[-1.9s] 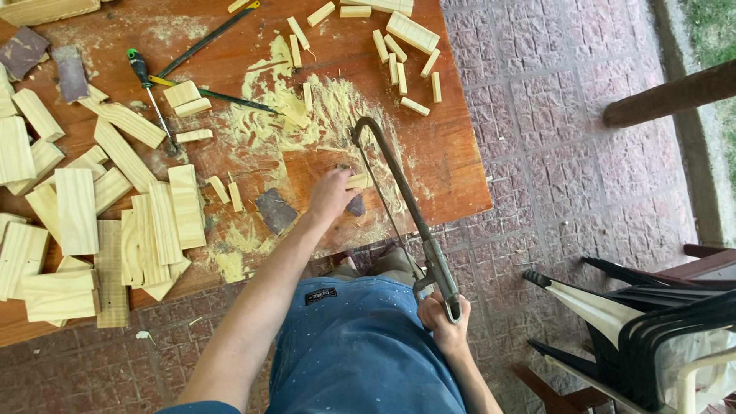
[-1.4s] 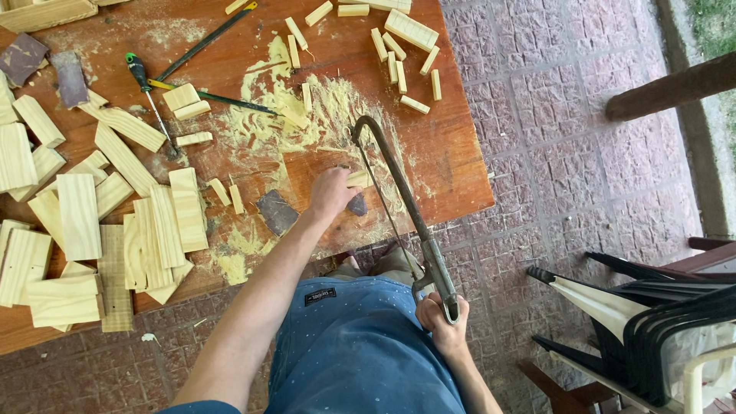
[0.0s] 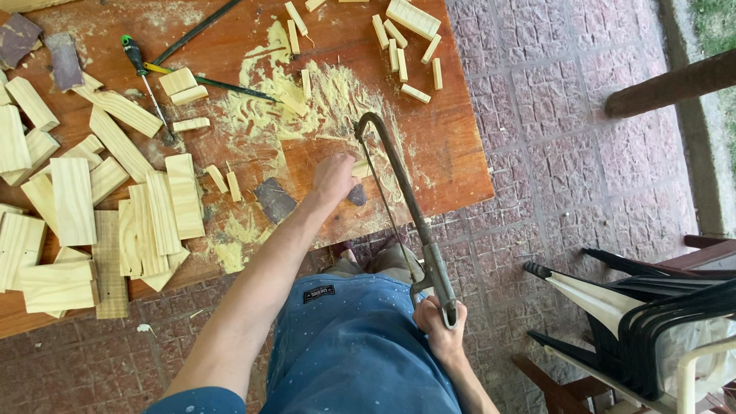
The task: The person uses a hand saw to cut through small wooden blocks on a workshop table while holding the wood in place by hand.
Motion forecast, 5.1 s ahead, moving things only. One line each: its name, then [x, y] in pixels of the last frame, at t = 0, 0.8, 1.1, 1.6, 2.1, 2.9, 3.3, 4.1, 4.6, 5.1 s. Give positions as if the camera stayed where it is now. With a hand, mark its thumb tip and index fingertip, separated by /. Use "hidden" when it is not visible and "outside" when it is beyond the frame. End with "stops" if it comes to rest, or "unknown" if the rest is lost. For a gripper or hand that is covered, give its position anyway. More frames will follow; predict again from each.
metal hacksaw: [416, 219] [412, 214] [481, 179] [450, 192] [454, 194] [431, 194] [415, 200] [388, 192] [387, 194] [397, 196]
small pine wood block: [357, 169] [356, 171] [361, 172] [361, 186] [363, 197] [354, 181] [353, 178] [357, 186] [366, 190] [365, 195]
left hand: [358, 179]/[352, 171] [360, 181]/[352, 171] [362, 183]/[358, 173] [372, 192]/[362, 174] [369, 188]/[384, 181] [363, 186]/[354, 161] [357, 207]/[356, 156] [363, 209]/[357, 173] [376, 213]/[363, 175] [369, 219]/[360, 177]
right hand: [422, 301]/[434, 328] [425, 291]/[439, 316] [509, 297]/[490, 288] [450, 295]/[455, 321] [448, 305]/[459, 329] [432, 288]/[440, 315] [422, 282]/[431, 307] [388, 261]/[392, 276] [396, 259]/[398, 272] [398, 271]/[401, 284]

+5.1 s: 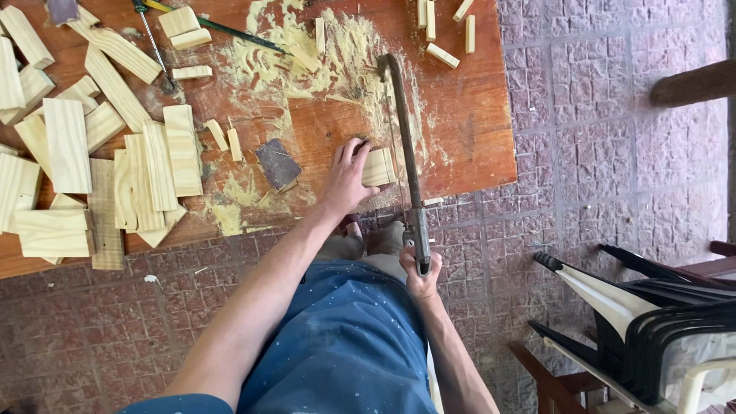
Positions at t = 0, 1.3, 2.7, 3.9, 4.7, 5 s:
metal hacksaw: [411, 173] [393, 179] [393, 182] [395, 186] [396, 156] [405, 179]
left hand: [378, 195]/[372, 147] [370, 197]/[364, 159] [368, 195]/[362, 158] [361, 143]/[358, 156] stops
right hand: [403, 253]/[404, 267] [389, 262]/[392, 273] [396, 262]/[396, 271] [392, 264]/[394, 280] [415, 246]/[411, 240] [414, 261]/[411, 253]

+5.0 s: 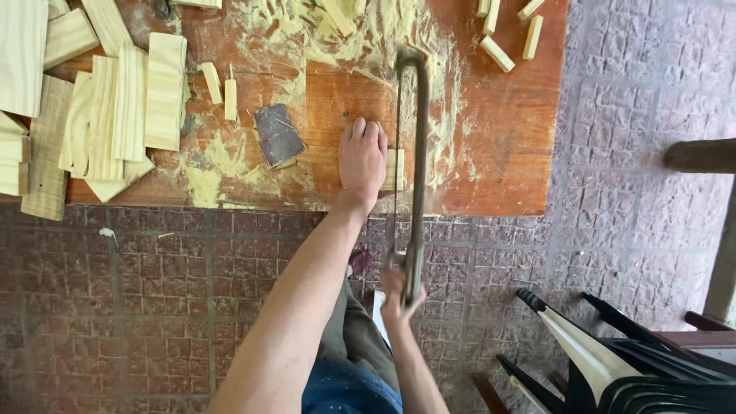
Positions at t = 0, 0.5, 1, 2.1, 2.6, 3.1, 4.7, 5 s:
metal hacksaw: [419, 184] [422, 148] [422, 182] [421, 180] [416, 219] [413, 157] [433, 181] [428, 169]
small pine wood block: [386, 169] [388, 168] [393, 167] [391, 170] [392, 165] [389, 164] [401, 142] [395, 158]
left hand: [382, 127]/[379, 141] [380, 127]/[377, 143] [380, 125]/[378, 141] [387, 125]/[387, 133] [386, 120]/[387, 130] [384, 123]/[381, 136] [391, 112]/[391, 119] [387, 123]/[384, 131]
right hand: [409, 278]/[407, 268] [393, 263]/[398, 264] [399, 273]/[403, 280] [397, 272]/[390, 272] [397, 297]/[397, 299] [393, 260]/[400, 260] [417, 286]/[411, 281] [400, 270]/[408, 267]

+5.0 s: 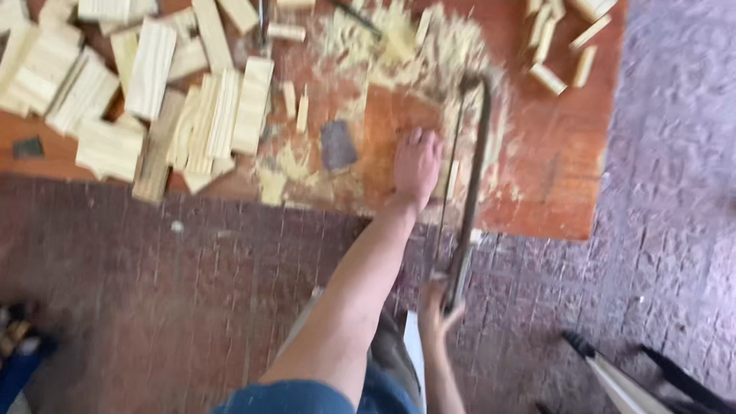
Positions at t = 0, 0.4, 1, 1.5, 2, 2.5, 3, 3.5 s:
metal hacksaw: [473, 193] [463, 176] [457, 236] [456, 240] [464, 218] [463, 195] [471, 173] [474, 155]
small pine wood block: [442, 178] [437, 183] [447, 182] [445, 178] [446, 171] [448, 176] [453, 170] [451, 167]
left hand: [436, 146]/[433, 153] [436, 148]/[431, 155] [442, 141]/[439, 147] [438, 136]/[434, 149] [444, 137]/[439, 148] [444, 134]/[440, 146] stops
right hand: [438, 289]/[446, 287] [430, 269]/[440, 271] [426, 311]/[427, 315] [424, 318]/[434, 320] [437, 306]/[432, 308] [436, 290]/[440, 292] [434, 276]/[456, 273] [439, 254]/[453, 256]

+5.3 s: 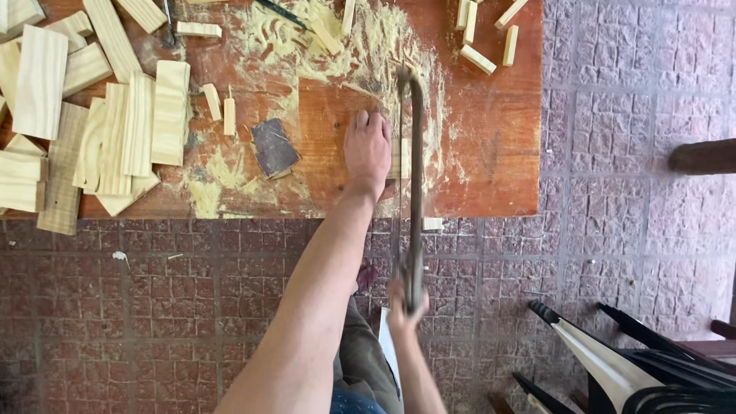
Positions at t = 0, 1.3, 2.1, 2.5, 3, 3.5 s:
metal hacksaw: [415, 193] [420, 208] [419, 230] [425, 205] [412, 197] [416, 173]
left hand: [383, 121]/[380, 130] [389, 114]/[386, 115] [383, 114]/[381, 124] [386, 108]/[382, 118] stops
right hand: [396, 287]/[399, 289] [409, 305]/[405, 304] [405, 317]/[405, 324] [422, 302]/[416, 306] [411, 292]/[409, 286] [396, 271]/[406, 263]

